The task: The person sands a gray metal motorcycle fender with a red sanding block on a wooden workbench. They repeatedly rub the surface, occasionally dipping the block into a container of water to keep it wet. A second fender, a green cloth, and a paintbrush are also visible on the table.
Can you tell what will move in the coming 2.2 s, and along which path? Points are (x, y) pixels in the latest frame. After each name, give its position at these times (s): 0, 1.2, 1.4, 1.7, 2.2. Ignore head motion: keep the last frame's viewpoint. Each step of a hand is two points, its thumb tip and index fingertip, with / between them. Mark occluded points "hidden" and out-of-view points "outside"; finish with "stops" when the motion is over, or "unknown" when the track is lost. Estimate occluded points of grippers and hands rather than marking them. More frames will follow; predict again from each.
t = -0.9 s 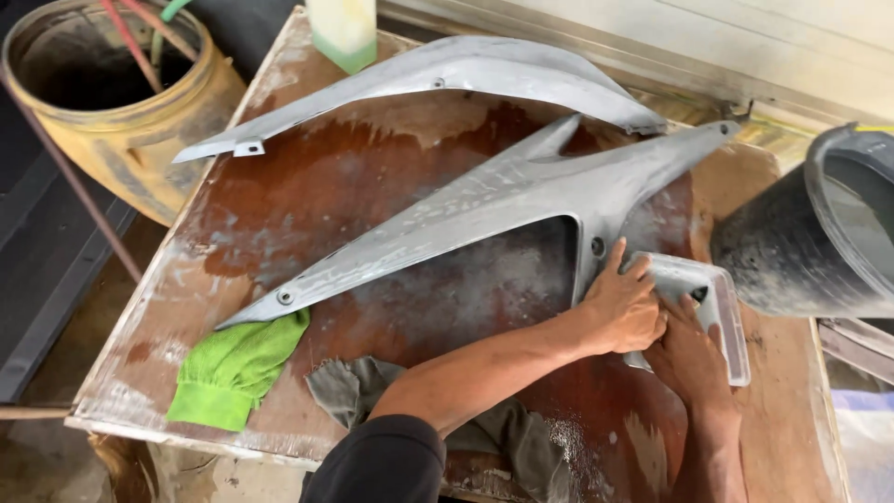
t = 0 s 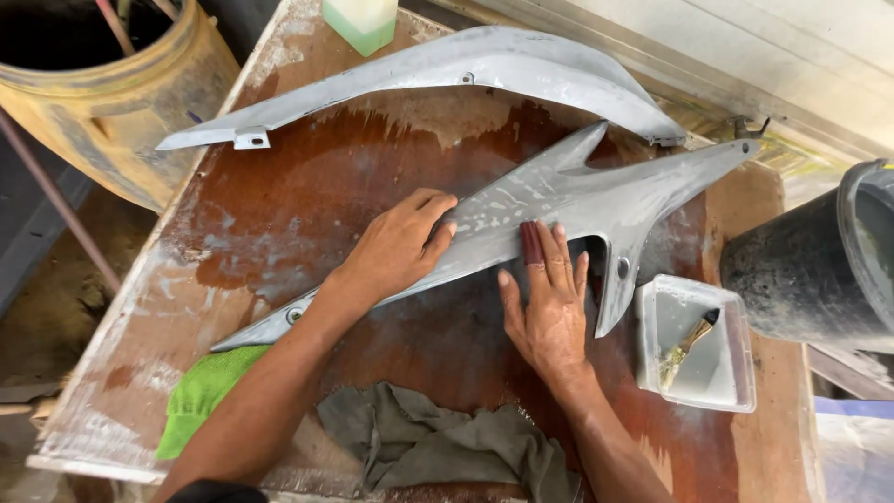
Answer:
red sanding block: (531, 243) (538, 225) (502, 243) (502, 239) (522, 220)
left hand: (447, 231)/(456, 209) (459, 278)/(466, 211) stops
right hand: (502, 275)/(524, 231) (523, 250)/(530, 212) (486, 266)/(488, 234) (488, 264)/(491, 232) (504, 240)/(511, 212)

